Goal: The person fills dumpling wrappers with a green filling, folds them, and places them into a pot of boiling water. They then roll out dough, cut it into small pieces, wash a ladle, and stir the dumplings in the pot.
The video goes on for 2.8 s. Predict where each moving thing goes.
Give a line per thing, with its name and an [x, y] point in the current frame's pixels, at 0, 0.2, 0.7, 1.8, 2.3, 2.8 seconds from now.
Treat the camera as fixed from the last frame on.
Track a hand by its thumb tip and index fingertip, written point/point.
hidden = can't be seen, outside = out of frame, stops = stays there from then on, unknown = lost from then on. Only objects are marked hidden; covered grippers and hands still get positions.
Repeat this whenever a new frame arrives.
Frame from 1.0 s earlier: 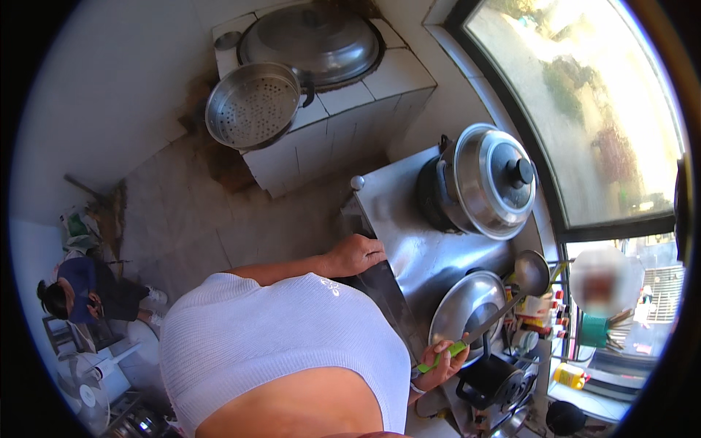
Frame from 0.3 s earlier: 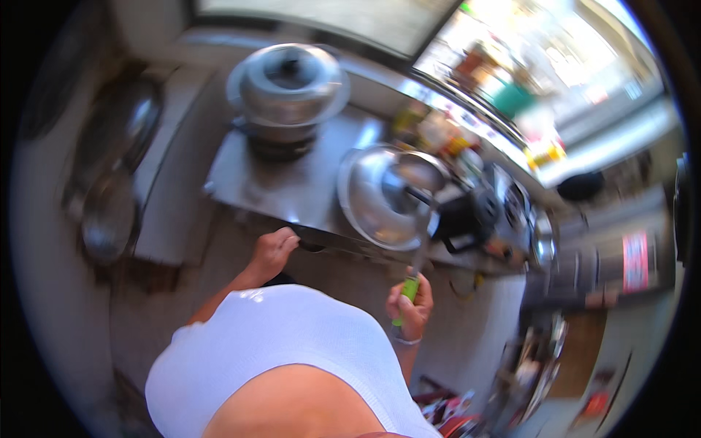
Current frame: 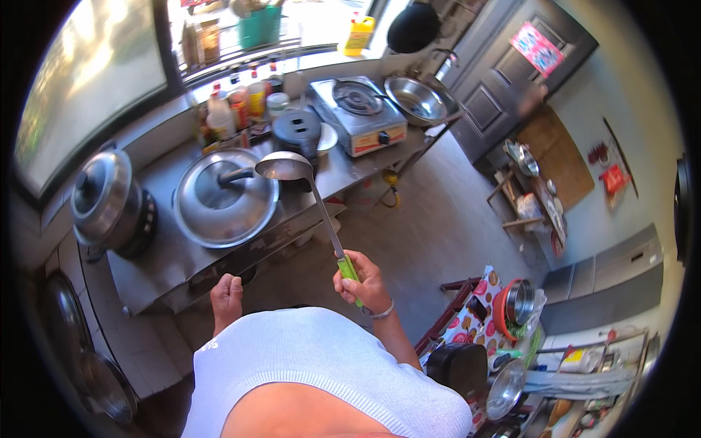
steel ladle with green handle: [328, 222] [398, 224] [468, 232] [433, 117] [413, 104] [404, 110]
left hand: [237, 277]/[235, 292] [299, 259]/[290, 276] [400, 234]/[385, 230] [421, 191]/[417, 200] [413, 197]/[412, 209] [395, 186]/[392, 195]
right hand: [344, 280]/[339, 252] [401, 279]/[401, 256] [458, 270]/[460, 255] [438, 136]/[437, 126] [420, 120]/[417, 111] [405, 126]/[405, 117]

